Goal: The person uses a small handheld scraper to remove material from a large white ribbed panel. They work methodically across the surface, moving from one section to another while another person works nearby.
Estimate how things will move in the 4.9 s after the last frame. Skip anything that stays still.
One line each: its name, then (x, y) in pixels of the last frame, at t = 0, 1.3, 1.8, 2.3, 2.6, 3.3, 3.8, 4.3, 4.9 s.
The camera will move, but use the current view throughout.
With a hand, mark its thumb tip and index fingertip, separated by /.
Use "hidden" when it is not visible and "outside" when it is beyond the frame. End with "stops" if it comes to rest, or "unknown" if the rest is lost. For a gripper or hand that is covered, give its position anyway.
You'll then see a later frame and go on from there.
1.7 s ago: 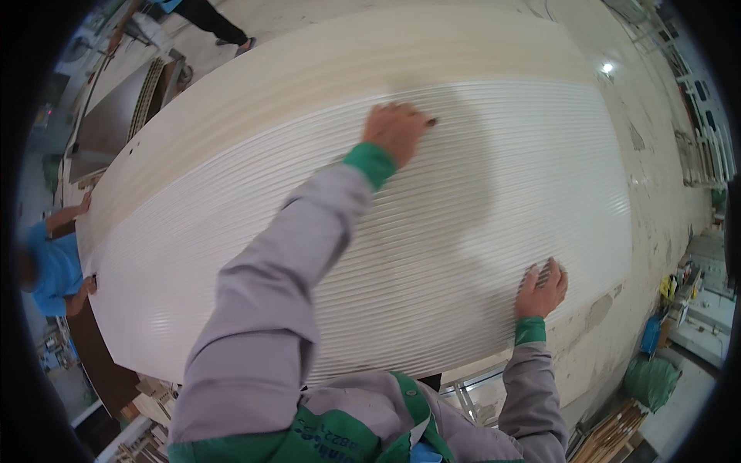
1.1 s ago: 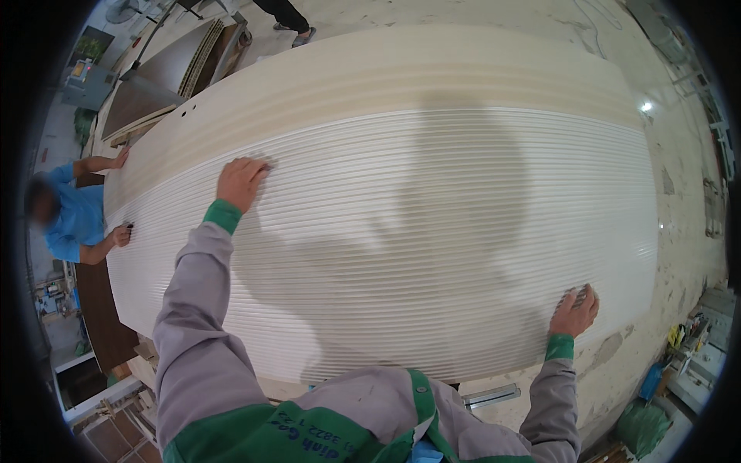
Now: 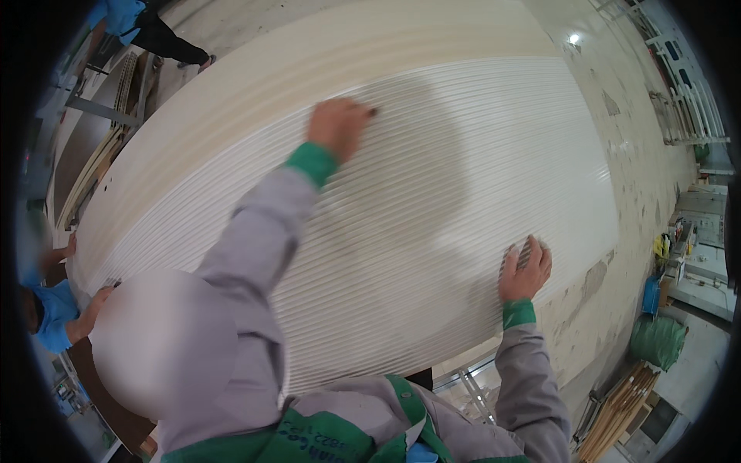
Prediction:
small dark handheld scraper: (370, 112) (464, 88) (163, 231) (270, 148) (467, 76) (245, 159) (192, 206) (275, 147) (499, 77)
left hand: (363, 118)/(365, 116) (454, 94)/(453, 94) (165, 234)/(164, 227) (266, 154)/(266, 148) (454, 82)/(454, 82) (241, 166)/(241, 160) (190, 211)/(189, 205) (271, 155)/(273, 149) (490, 79)/(483, 80)

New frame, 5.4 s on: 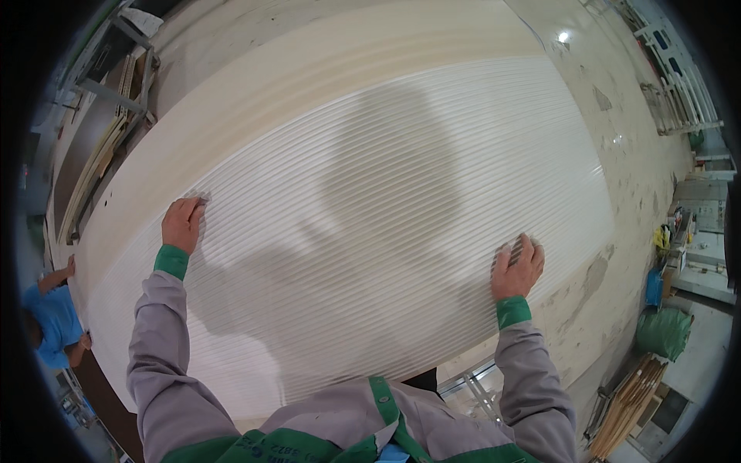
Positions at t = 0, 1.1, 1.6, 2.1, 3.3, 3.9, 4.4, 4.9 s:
small dark handheld scraper: (201, 200) (222, 199) (178, 221) (346, 115) (158, 229) (395, 93) (425, 82) (180, 200)
left hand: (203, 205)/(204, 197) (226, 201)/(229, 198) (177, 226)/(176, 220) (340, 121)/(342, 121) (159, 234)/(159, 229) (384, 99)/(387, 98) (417, 86)/(412, 87) (181, 204)/(181, 198)

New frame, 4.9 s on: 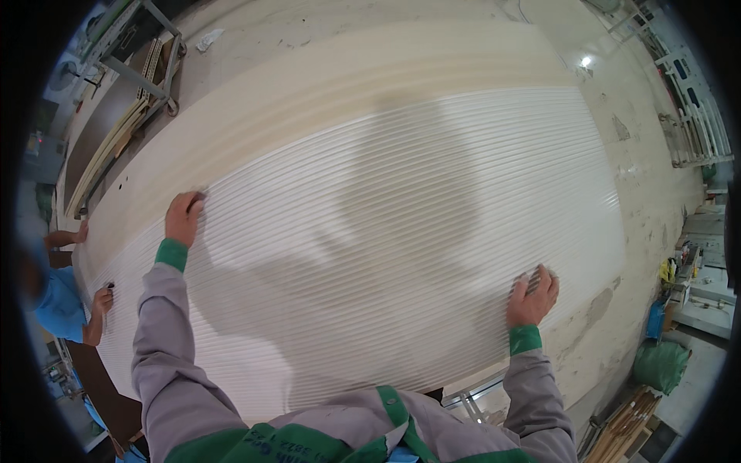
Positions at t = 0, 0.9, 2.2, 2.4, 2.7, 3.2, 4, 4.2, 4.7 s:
small dark handheld scraper: (200, 196) (398, 111) (435, 105) (459, 100) (291, 152) (195, 208) (413, 116) (469, 104) (185, 213)
left hand: (202, 200)/(202, 193) (388, 116)/(388, 115) (422, 111)/(423, 110) (443, 104)/(447, 102) (283, 160)/(289, 155) (192, 215)/(193, 207) (501, 100)/(497, 101) (460, 107)/(457, 106) (185, 218)/(187, 211)

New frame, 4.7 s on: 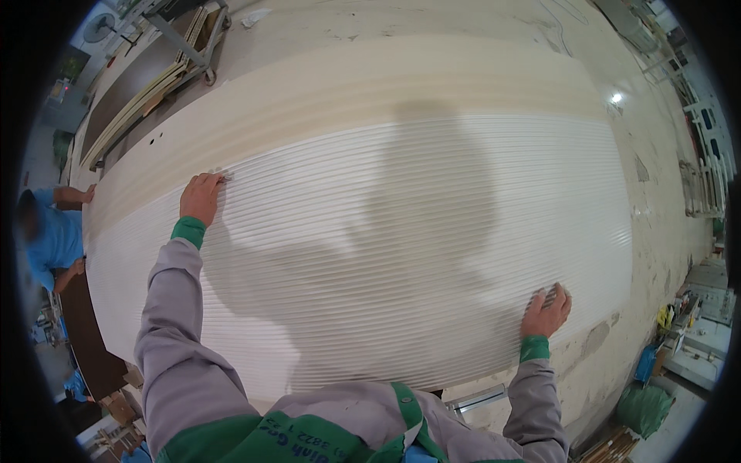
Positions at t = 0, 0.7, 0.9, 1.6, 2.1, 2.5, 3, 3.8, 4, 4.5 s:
small dark handheld scraper: (221, 178) (479, 125) (501, 128) (310, 158) (486, 133) (258, 173) (349, 132) (349, 134) (221, 170) (282, 143)
left hand: (220, 184)/(223, 177) (465, 129)/(467, 128) (490, 129)/(492, 128) (302, 163)/(307, 156) (465, 136)/(470, 135) (253, 177)/(256, 171) (344, 135)/(348, 129) (342, 138)/(347, 134) (220, 174)/(222, 168) (281, 147)/(284, 140)

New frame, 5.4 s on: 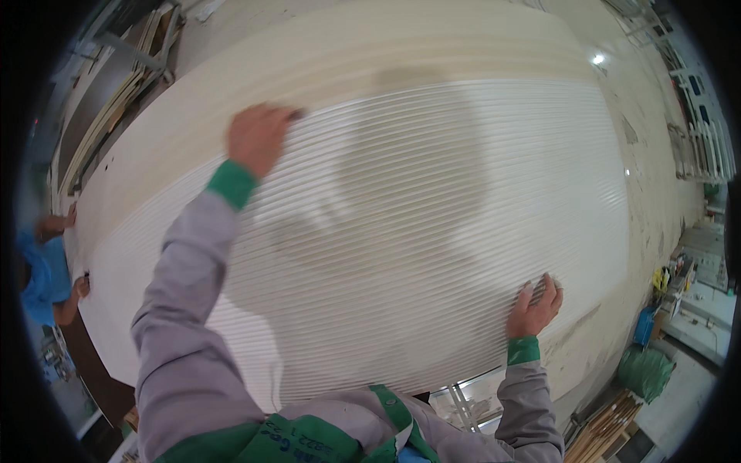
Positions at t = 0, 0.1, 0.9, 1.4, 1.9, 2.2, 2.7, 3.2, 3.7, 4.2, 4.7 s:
small dark handheld scraper: (294, 115) (209, 154) (461, 87) (372, 99) (218, 169) (420, 103) (247, 359) (360, 397) (388, 374) (395, 357) (378, 367)
left hand: (286, 121)/(292, 115) (207, 159)/(209, 151) (447, 91)/(448, 91) (357, 105)/(362, 103) (213, 176)/(219, 170) (404, 113)/(404, 111) (257, 363)/(251, 355) (353, 398)/(344, 391) (318, 375)/(316, 367) (315, 363)/(323, 357) (323, 376)/(331, 362)
right hand: (529, 290)/(549, 277) (531, 288)/(551, 275) (529, 289)/(550, 276) (525, 284)/(546, 273) (525, 279)/(547, 269) (529, 277)/(550, 266) (530, 258)/(548, 251) (393, 397)/(373, 380) (397, 377)/(388, 370) (397, 361)/(410, 353) (380, 371)/(390, 365)

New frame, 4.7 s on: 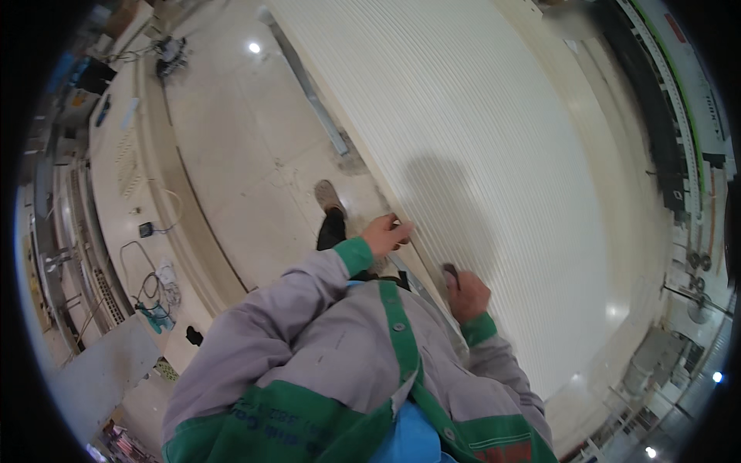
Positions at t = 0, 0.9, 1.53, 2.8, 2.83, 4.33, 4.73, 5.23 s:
small dark handheld scraper: (450, 274) outside (409, 173) (380, 125) (367, 102) (435, 226) (307, 13) (335, 46)
left hand: (409, 224)/(407, 225) (272, 263)/(276, 276) (318, 85)/(333, 102) (316, 113)/(348, 96) (318, 116)/(350, 98) (311, 80)/(331, 94) (332, 87)/(346, 95) (330, 84)/(346, 93)
right hand: (448, 277)/(458, 284) outside/(298, 1) (404, 177)/(415, 184) (380, 134)/(389, 137) (362, 102)/(373, 107) (433, 229)/(443, 237) (303, 16)/(318, 19) (333, 48)/(348, 53)

